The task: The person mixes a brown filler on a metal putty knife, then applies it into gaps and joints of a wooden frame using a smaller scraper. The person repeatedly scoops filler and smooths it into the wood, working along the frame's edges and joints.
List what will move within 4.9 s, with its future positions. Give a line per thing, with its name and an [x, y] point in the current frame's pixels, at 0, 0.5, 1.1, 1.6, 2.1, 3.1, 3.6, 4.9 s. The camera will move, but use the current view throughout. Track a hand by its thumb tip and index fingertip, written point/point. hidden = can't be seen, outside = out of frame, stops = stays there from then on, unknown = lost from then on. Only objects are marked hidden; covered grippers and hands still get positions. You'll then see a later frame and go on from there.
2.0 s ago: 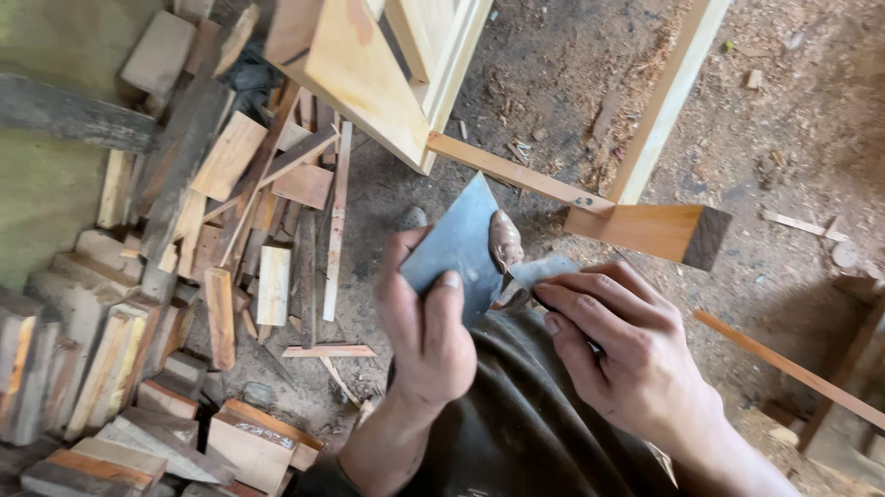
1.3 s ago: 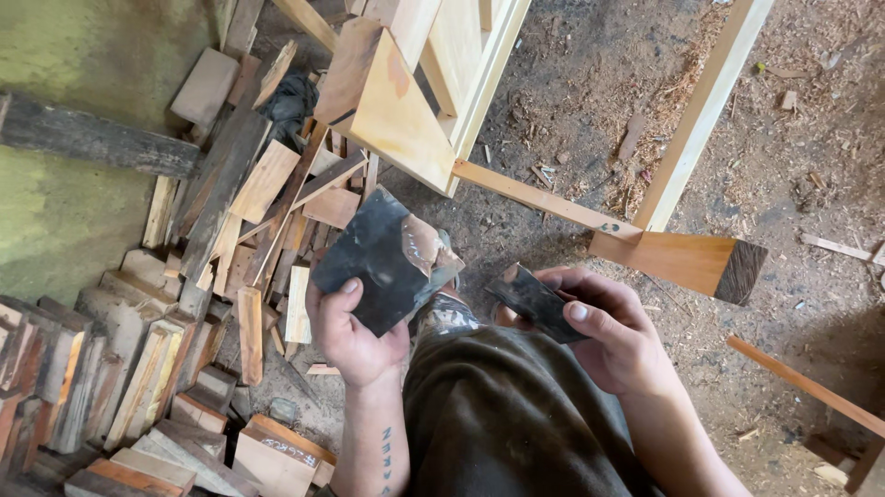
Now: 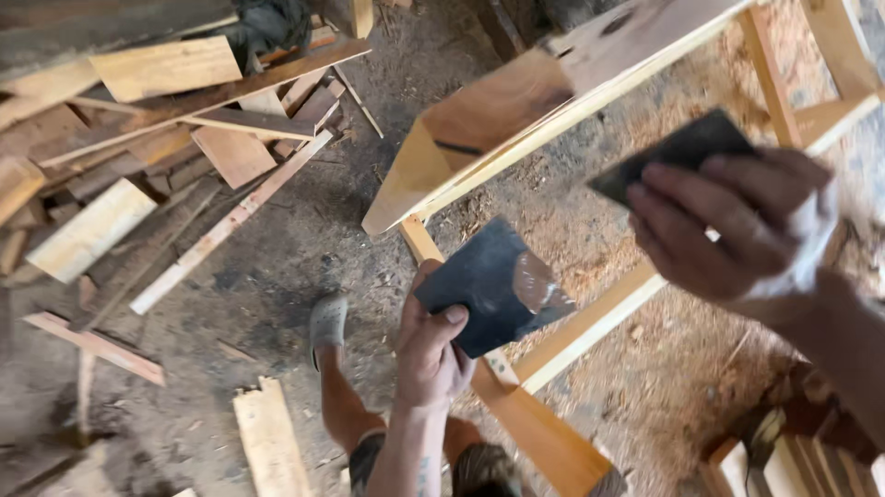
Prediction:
large metal putty blade with brown filler: [494, 287] [518, 266] [502, 299] [503, 320] [501, 336] [484, 337] [493, 341] [368, 402]
small metal scraper: [673, 166] [575, 125] [598, 87] [624, 66] [614, 75] [591, 99] [587, 99] [540, 147]
left hand: [457, 314]/[456, 280] [487, 296]/[482, 268] [479, 321]/[475, 296] [480, 341]/[472, 310] [480, 354]/[478, 327] [464, 356]/[458, 320] [471, 358]/[464, 323] [349, 415]/[345, 374]
right hand: [633, 214]/[634, 191] [598, 164]/[583, 140] [629, 109]/[601, 92] [642, 98]/[620, 80] [619, 116]/[597, 97] [570, 132]/[558, 120] [572, 143]/[558, 126] [558, 169]/[548, 132]

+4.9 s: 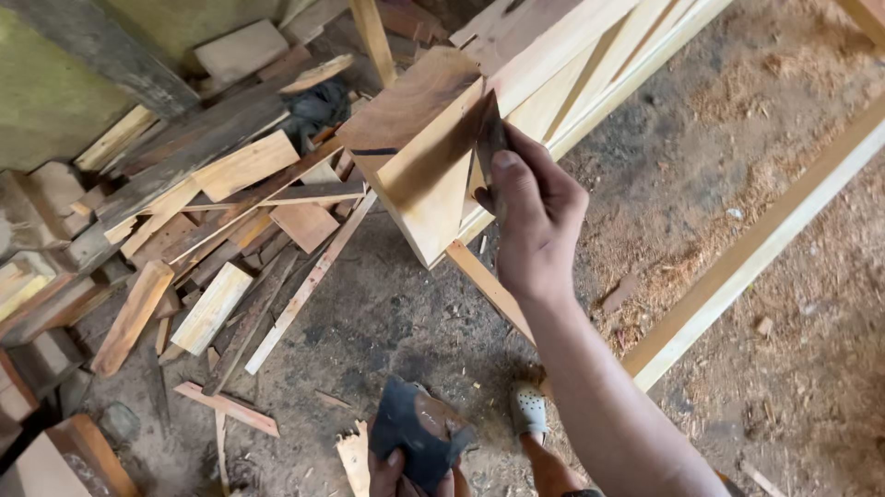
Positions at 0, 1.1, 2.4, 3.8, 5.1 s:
large metal putty blade with brown filler: [418, 435] [179, 354] outside outside [357, 122]
small metal scraper: [491, 141] [469, 222] [320, 22] [379, 35] [562, 28]
left hand: [397, 449]/[395, 409] [133, 360]/[211, 313] outside outside [295, 118]/[320, 154]
right hand: [510, 157]/[500, 124] [473, 240]/[476, 210] outside/[340, 61] [319, 61]/[369, 28] [531, 108]/[513, 71]

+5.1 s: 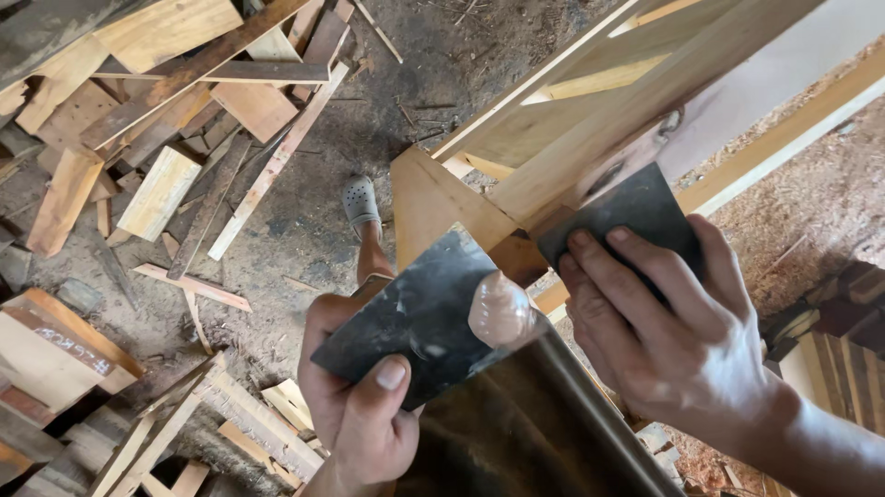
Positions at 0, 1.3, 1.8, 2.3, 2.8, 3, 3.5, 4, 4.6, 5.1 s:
large metal putty blade with brown filler: [429, 320] [363, 216] [393, 150] [433, 131] [444, 107] [449, 89] [455, 93] [413, 95] [394, 126] [365, 86]
small metal scraper: [622, 229] [618, 304] [604, 298] [542, 325] [550, 349] [559, 334] [531, 330] [552, 351] [506, 373] [616, 336]
left hand: [387, 354]/[388, 329] [311, 232]/[315, 212] [373, 173]/[353, 133] [376, 83]/[407, 101] [399, 55]/[435, 78] [402, 34]/[436, 59] [405, 35]/[446, 54] [367, 44]/[408, 64] [353, 100]/[384, 90] [324, 72]/[345, 33]
right hand: [575, 295]/[568, 258] [623, 319]/[622, 293] [576, 330]/[570, 283] [500, 350]/[515, 307] [533, 383]/[513, 328] [583, 384]/[551, 323] [507, 368]/[501, 301] [582, 429]/[591, 373] [443, 366]/[475, 339] [540, 358]/[553, 329]

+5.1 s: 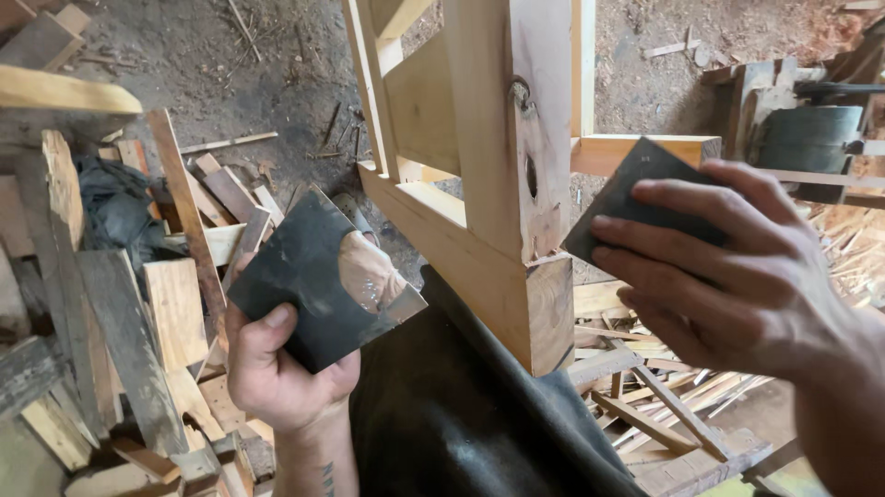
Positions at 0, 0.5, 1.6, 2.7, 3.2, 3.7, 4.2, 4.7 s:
large metal putty blade with brown filler: [325, 282] [362, 328] [472, 344] [514, 294] [502, 280] [420, 289] [427, 278] [408, 260]
small metal scraper: [646, 207] [609, 155] [589, 99] [743, 180] [641, 210] [554, 71] [570, 39] [573, 101]
left hand: [303, 310]/[280, 282] [338, 382]/[303, 318] [458, 399]/[414, 351] [493, 340]/[476, 312] [489, 304]/[476, 288] [415, 326]/[395, 313] [416, 313]/[406, 301] [396, 289]/[386, 275]
right hand: [617, 278]/[602, 255] [617, 235]/[582, 235] [612, 178]/[584, 159] [754, 256]/[734, 218] [681, 269]/[650, 244] [587, 152]/[562, 138] [589, 124]/[566, 102] [566, 165]/[549, 131]

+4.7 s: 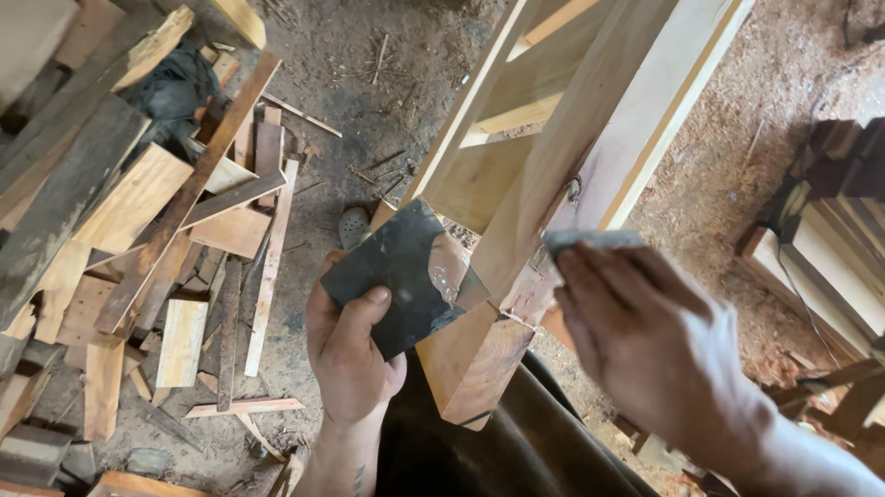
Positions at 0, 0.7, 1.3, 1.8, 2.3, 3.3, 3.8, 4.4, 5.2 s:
large metal putty blade with brown filler: [402, 279] [406, 252] [420, 248] [389, 269] [434, 470] [625, 423] [539, 366] [532, 355] [696, 460]
small metal scraper: [592, 248] [605, 276] [608, 259] [638, 357] [677, 445] [674, 474] [615, 415] [610, 412] [768, 490]
left hand: [377, 294]/[378, 277] [374, 264]/[382, 239] [390, 255]/[409, 228] [345, 280]/[356, 228] outside/[409, 481] [614, 429]/[617, 413] [538, 365]/[530, 331] [539, 338]/[531, 310] [693, 463]/[695, 444]
right hand: [562, 288]/[564, 258] [591, 319]/[590, 285] [581, 311]/[576, 276] [647, 407]/[637, 358] [699, 469]/[669, 430] outside/[672, 479] [598, 437]/[617, 426] [594, 426]/[601, 420] outside

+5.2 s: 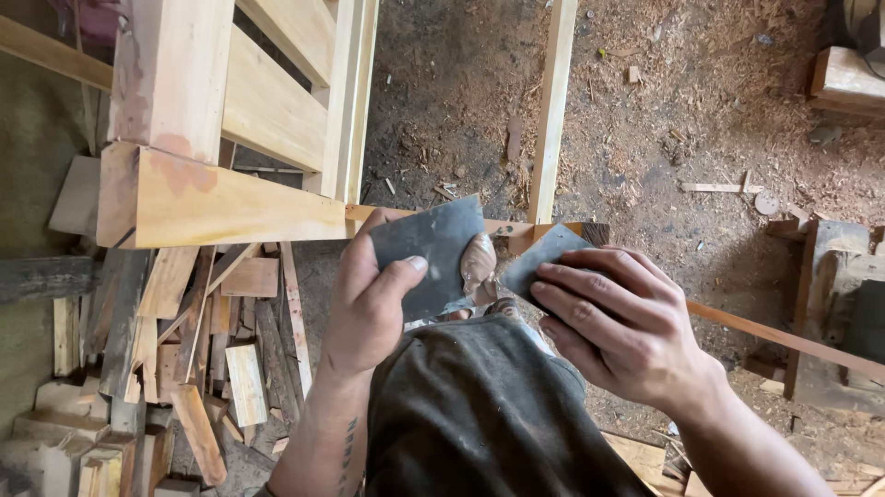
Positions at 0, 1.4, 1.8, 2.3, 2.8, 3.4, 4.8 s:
large metal putty blade with brown filler: [433, 260] [404, 256] [354, 220] [28, 115] [50, 249] [350, 226] [296, 169]
small metal scraper: [550, 266] [505, 290] [420, 255] [282, 210] [289, 210] [297, 88] [234, 90]
left hand: [417, 260]/[426, 242] [391, 266]/[388, 260] [348, 237]/[335, 216] outside [1, 216]/[9, 193] [335, 244]/[334, 234] [294, 185]/[293, 184]
right hand: [542, 317]/[538, 286] [504, 297]/[488, 284] [433, 275]/[424, 256] [304, 227]/[294, 208] [304, 234]/[299, 210] [324, 104]/[305, 91] [258, 79]/[243, 82]

